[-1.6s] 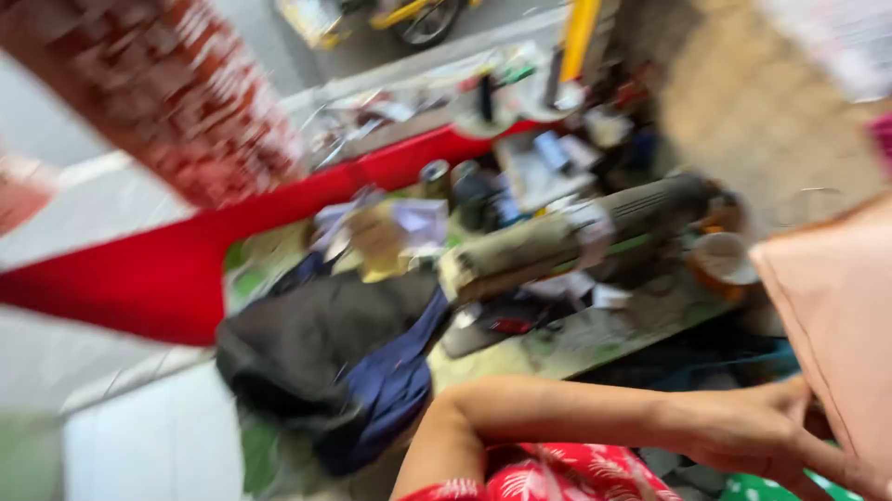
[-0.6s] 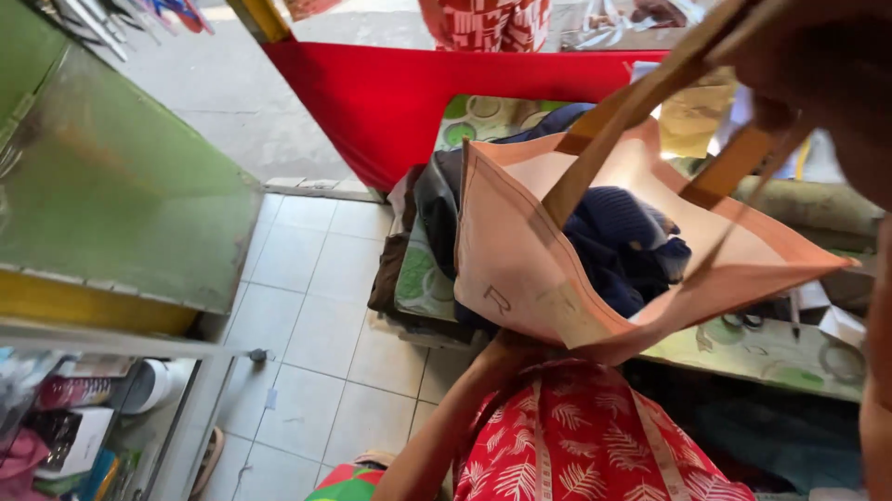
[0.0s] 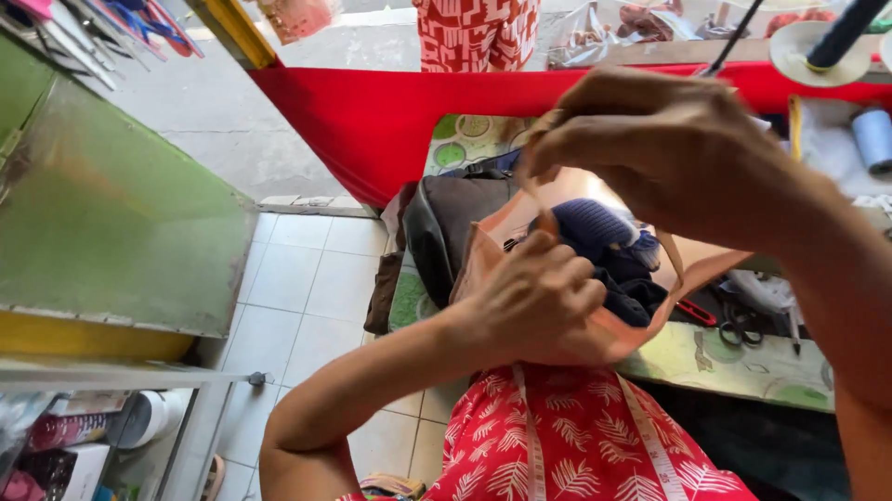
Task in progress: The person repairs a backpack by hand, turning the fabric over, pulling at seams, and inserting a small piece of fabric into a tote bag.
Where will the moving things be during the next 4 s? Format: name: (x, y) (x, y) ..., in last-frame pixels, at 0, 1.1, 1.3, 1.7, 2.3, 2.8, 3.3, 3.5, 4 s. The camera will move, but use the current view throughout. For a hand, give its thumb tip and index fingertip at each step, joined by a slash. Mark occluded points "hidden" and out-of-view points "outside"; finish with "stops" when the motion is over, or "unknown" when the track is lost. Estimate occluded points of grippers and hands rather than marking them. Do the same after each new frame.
peach tote bag with brown handles: (592, 278) (607, 242) (611, 242) (620, 268) (643, 255) (641, 281) (627, 293) (645, 285) (782, 312)
small beige paper slip: hidden (570, 313) (579, 320) (586, 331) (627, 339) (719, 278) (759, 328) (719, 374) (737, 467)
left hand: (612, 329)/(574, 307) (566, 294)/(551, 284) (572, 301)/(549, 294) (577, 311)/(562, 311) (615, 317)/(578, 312) (631, 312)/(612, 284) (633, 283)/(591, 235) (634, 254)/(600, 228) (681, 328)/(701, 309)
right hand: (566, 138)/(542, 174) (588, 296)/(592, 291) (605, 310)/(601, 304) (697, 322)/(704, 322) (650, 328)/(656, 329) (749, 248)/(756, 250) (780, 302)/(766, 290) (745, 339)/(741, 341) (753, 436)/(739, 437)

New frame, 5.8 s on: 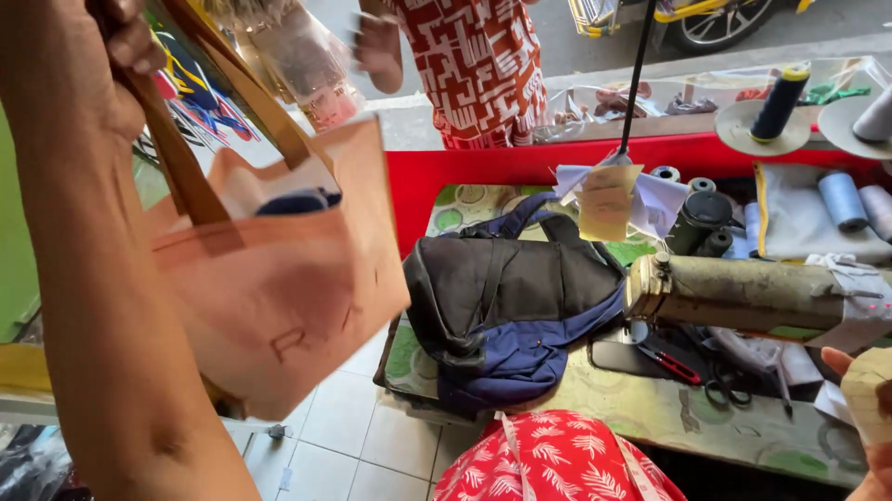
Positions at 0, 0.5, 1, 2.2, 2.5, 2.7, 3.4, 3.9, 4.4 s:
peach tote bag with brown handles: (286, 271) (374, 193) (388, 196) (459, 69) stops
small beige paper slip: hidden hidden (829, 411) (728, 343) (752, 350) (735, 382) (640, 379) (600, 365) (562, 390)
left hand: outside/(102, 3) outside outside unknown

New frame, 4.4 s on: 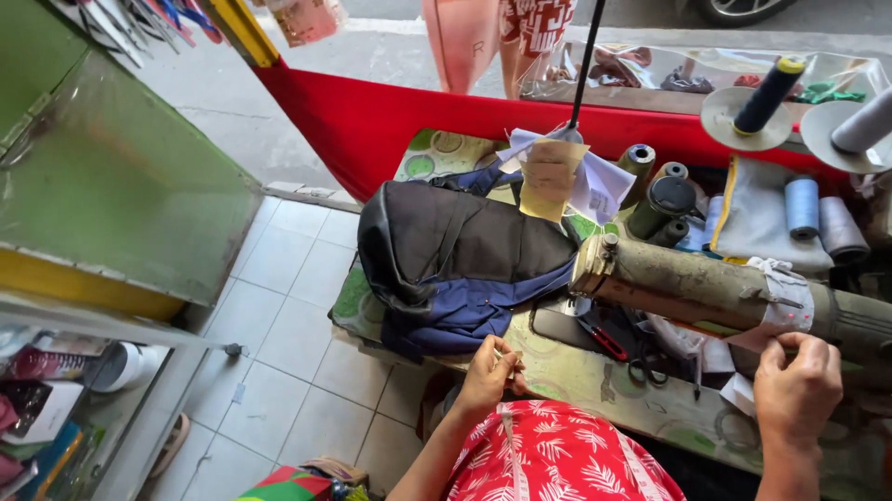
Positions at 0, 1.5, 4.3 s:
left hand: (516, 352)/(509, 355) (551, 385)/(543, 347) (523, 441)/(530, 442)
right hand: (785, 346)/(787, 346) (546, 383)/(542, 374) (618, 446)/(626, 438)

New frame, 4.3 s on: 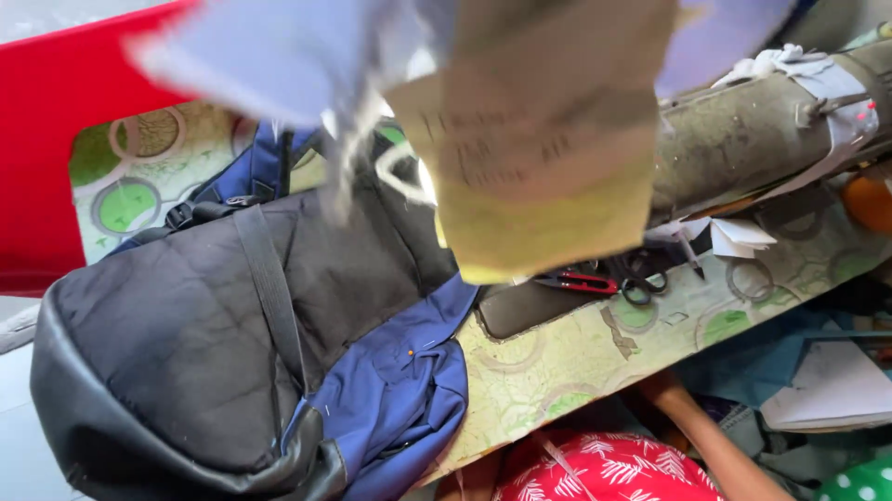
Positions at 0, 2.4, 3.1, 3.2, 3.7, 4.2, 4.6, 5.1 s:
small beige paper slip: hidden hidden (698, 447) (688, 453) outside (663, 476) (655, 476) (654, 482)
right hand: (639, 369)/(638, 352) (639, 366)/(640, 359) (699, 455)/(707, 433) (691, 461)/(699, 443) (675, 476)/(679, 474) (649, 469)/(654, 454) (654, 459)/(655, 450) (652, 460)/(654, 447)

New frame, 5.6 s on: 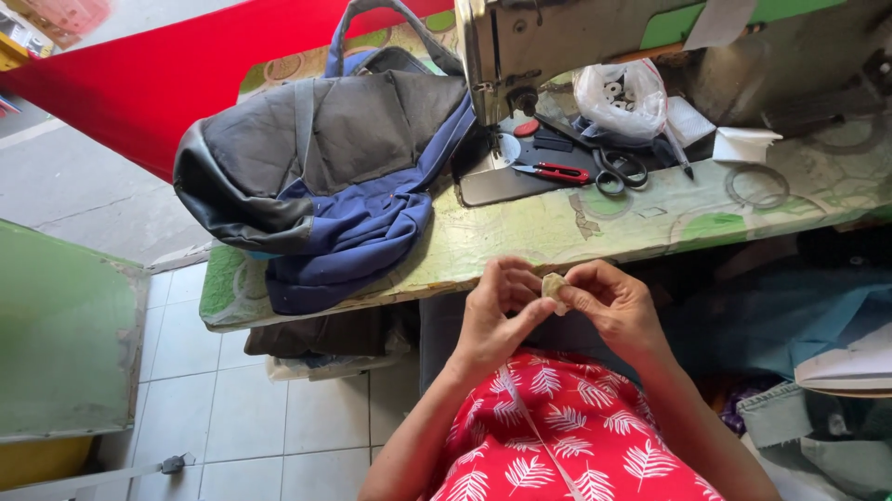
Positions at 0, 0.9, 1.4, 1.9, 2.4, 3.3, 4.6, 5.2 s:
small beige paper slip: (553, 289) (544, 304) (547, 311) (547, 315) (562, 314) (548, 322) (553, 330) (547, 333)
left hand: (551, 301)/(532, 269) (524, 300)/(519, 280) (522, 299)/(513, 282) (524, 305)/(514, 289) (529, 312)/(544, 310) (526, 320)/(535, 305) (539, 332)/(536, 312) (536, 327)/(536, 319)
right hand: (557, 292)/(559, 283) (549, 322)/(555, 310) (562, 302)/(569, 295) (565, 299)/(571, 292) (583, 298)/(587, 294) (560, 321)/(560, 301) (560, 311)/(559, 305) (558, 321)/(554, 310)

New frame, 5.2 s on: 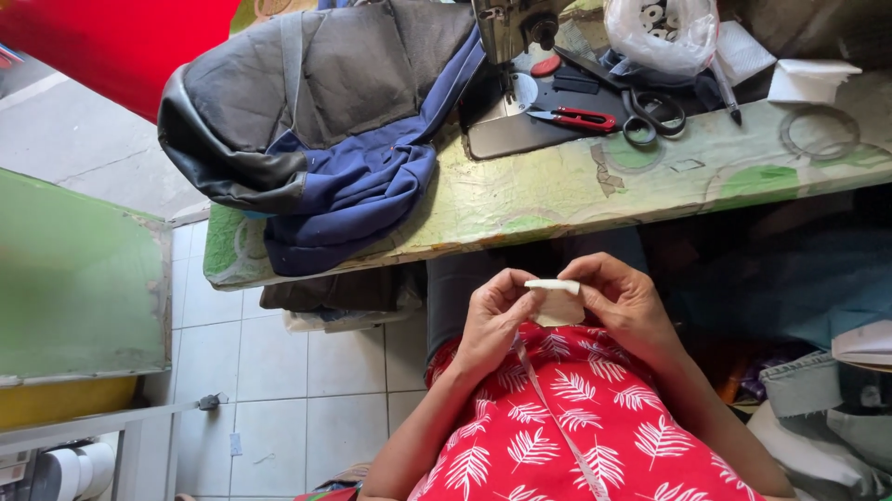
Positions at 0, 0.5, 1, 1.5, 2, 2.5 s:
right hand: (568, 288)/(563, 277) (583, 284)/(560, 277) (569, 295)/(562, 294) (567, 296)/(559, 284) (574, 303)/(557, 298) (553, 308)/(546, 300)

